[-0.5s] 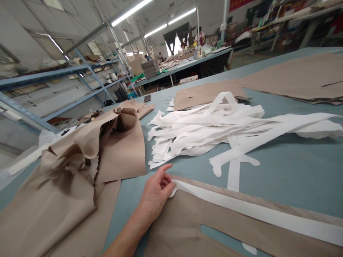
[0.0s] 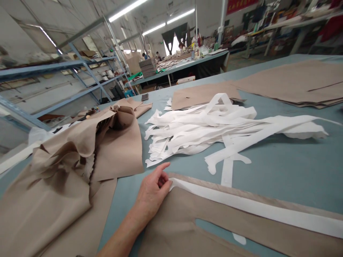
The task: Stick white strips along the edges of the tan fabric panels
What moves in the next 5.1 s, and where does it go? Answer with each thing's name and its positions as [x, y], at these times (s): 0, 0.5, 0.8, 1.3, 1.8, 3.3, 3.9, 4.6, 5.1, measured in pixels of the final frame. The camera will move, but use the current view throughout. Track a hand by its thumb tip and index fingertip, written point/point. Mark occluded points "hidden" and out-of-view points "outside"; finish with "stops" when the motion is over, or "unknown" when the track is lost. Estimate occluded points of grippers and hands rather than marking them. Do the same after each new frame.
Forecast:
white strip: [242, 204] [226, 199] [239, 203] [227, 197] [219, 193] [225, 194] [223, 193] [223, 193] [214, 192]
tan fabric panel with slot: [214, 239] [214, 239] [202, 254] [199, 247] [196, 243] [195, 240] [195, 236] [192, 237] [190, 236]
left hand: [170, 180]/[170, 165] [168, 183]/[170, 164] [169, 186]/[171, 165] [164, 190]/[167, 166] [154, 192]/[155, 193] [152, 193]/[157, 185] [152, 193]/[163, 184] [159, 187]/[164, 183] [156, 188]/[158, 178]

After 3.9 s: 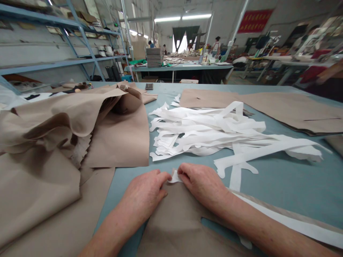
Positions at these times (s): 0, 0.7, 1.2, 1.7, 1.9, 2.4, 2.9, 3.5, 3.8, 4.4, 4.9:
white strip: [242, 200] [244, 200] [242, 199] [237, 199] [237, 199] [240, 201] [241, 200] [243, 200] [244, 198] [255, 205] [265, 213]
tan fabric panel with slot: [201, 239] [199, 240] [199, 239] [198, 236] [197, 236] [197, 235] [196, 235] [197, 237] [198, 238] [214, 253] outside
left hand: [159, 190]/[171, 182] [167, 184]/[171, 180] [164, 185]/[166, 174] [164, 184]/[167, 173] [163, 183]/[166, 171] [163, 185]/[169, 180] [164, 185]/[170, 181] [164, 185]/[169, 183] [165, 186]/[169, 184] [174, 179]/[168, 187] [175, 181]/[181, 181]
right hand: [181, 173]/[182, 177] [186, 170]/[182, 167] [187, 175]/[182, 172] [182, 178]/[176, 173] [181, 179]/[175, 174] [182, 175]/[178, 176] [181, 175]/[176, 178] [181, 175]/[176, 178] [180, 176]/[176, 179] [181, 176]/[179, 182] [204, 188]/[192, 172]

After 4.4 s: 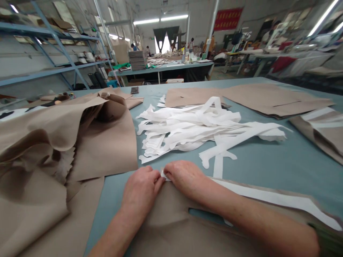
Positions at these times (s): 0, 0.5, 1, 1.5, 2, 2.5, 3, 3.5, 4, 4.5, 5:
white strip: [233, 188] [242, 193] [230, 191] [225, 189] [232, 188] [228, 185] [228, 188] [229, 190] [245, 195] [238, 198] [232, 194]
tan fabric panel with slot: [206, 239] [224, 248] [225, 244] [222, 248] [231, 253] [226, 248] [227, 247] [225, 246] [216, 243] [213, 243] [212, 245]
left hand: [162, 177]/[158, 186] [164, 179]/[170, 178] [163, 177]/[165, 181] [161, 176]/[164, 165] [168, 173]/[163, 159] [167, 169]/[160, 157] [167, 169]/[160, 155] [170, 168]/[161, 154] [172, 169]/[163, 154] [171, 167]/[165, 158] [169, 165]/[165, 158]
right hand: [169, 174]/[168, 180] [190, 181]/[179, 168] [215, 188]/[201, 171] [219, 183]/[205, 168] [225, 180]/[210, 166] [226, 177]/[212, 166] [224, 180]/[210, 169] [219, 180]/[206, 169] [179, 178]/[171, 163] [176, 175]/[166, 160] [177, 178]/[164, 166]

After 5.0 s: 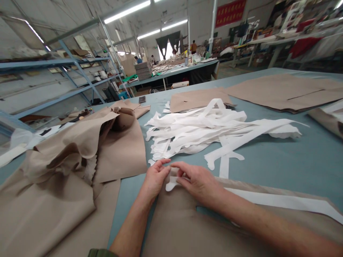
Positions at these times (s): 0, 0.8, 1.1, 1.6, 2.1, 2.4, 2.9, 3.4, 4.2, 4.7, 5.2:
white strip: [236, 193] [235, 191] [235, 190] [234, 190] [235, 188] [235, 190] [236, 190] [237, 191] [255, 193] [239, 187] [226, 186]
tan fabric panel with slot: [217, 241] [217, 240] [218, 241] [218, 241] [219, 240] [219, 242] [220, 245] [220, 247] [222, 245] [225, 242] [215, 241]
left hand: [174, 167]/[171, 161] [171, 162]/[171, 161] [172, 165]/[171, 161] [177, 170]/[172, 161] [174, 171]/[169, 159] [174, 172]/[169, 159] [172, 172]/[169, 160] [172, 171]/[168, 159] [176, 178]/[186, 176] [173, 186]/[189, 179] [175, 189]/[188, 180]
right hand: [182, 179]/[169, 168] [180, 172]/[171, 162] [180, 171]/[172, 161] [181, 172]/[173, 161] [204, 177]/[194, 162] [207, 180]/[197, 164] [209, 178]/[200, 168] [210, 180]/[202, 170] [211, 179]/[205, 171] [318, 191]/[299, 178] unknown

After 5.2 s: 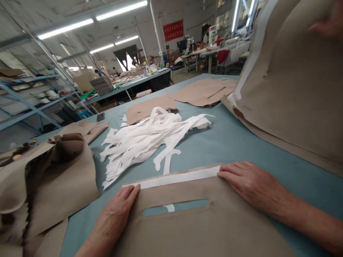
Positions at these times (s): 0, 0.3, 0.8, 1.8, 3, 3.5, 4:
tan fabric panel with slot: [182, 230] [181, 230] [182, 228] [183, 227] [183, 227] [183, 227] [187, 222]
left hand: [125, 201]/[140, 187] [124, 201]/[139, 187] [165, 190]/[170, 183] [183, 210]/[185, 184] [166, 231]/[157, 188] [125, 230]/[124, 198] [122, 192]/[120, 187]

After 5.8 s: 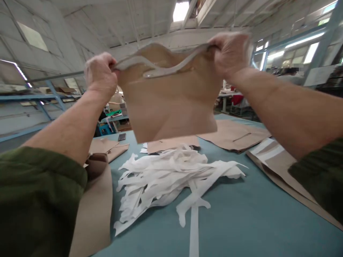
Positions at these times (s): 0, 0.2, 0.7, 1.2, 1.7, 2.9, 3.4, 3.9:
tan fabric panel with slot: [170, 96] [169, 93] [174, 135] [176, 124] [177, 137] stops
crumpled tan fabric: [94, 196] [94, 196] [94, 196] [94, 196] [94, 196] [94, 196] outside hidden
left hand: [116, 75]/[117, 95] [120, 89]/[121, 93] [150, 137]/[147, 135] [151, 118]/[147, 116] [155, 147]/[153, 145] [131, 234]/[136, 215] outside unknown

